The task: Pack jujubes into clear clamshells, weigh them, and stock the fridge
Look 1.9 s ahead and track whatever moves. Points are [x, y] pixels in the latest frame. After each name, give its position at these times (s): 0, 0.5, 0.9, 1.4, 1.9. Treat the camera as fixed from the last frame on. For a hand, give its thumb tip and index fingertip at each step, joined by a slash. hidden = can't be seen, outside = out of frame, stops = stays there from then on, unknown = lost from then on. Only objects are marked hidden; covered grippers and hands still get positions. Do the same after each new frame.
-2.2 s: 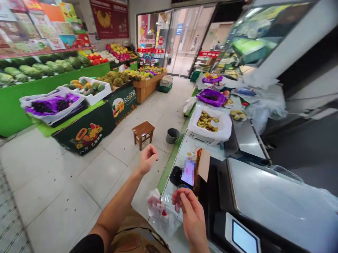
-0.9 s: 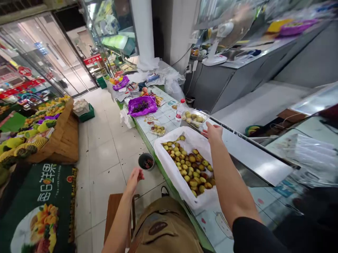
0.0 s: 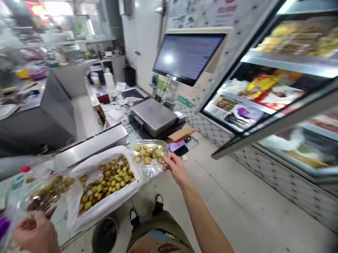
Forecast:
clear clamshell of jujubes: [150, 153] [238, 158] [261, 125] [269, 82] [328, 66]
clear clamshell of jujubes: [135, 195] [250, 166] [271, 125] [274, 80] [329, 63]
right hand: [163, 156]/[169, 162] [256, 163]/[253, 173] [280, 125]/[281, 134] [291, 78]/[287, 85] outside

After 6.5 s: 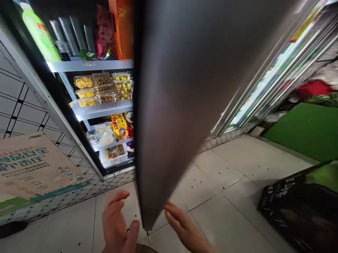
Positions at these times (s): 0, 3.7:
left hand: [133, 215]/[124, 202] outside
right hand: [168, 216]/[161, 206] outside

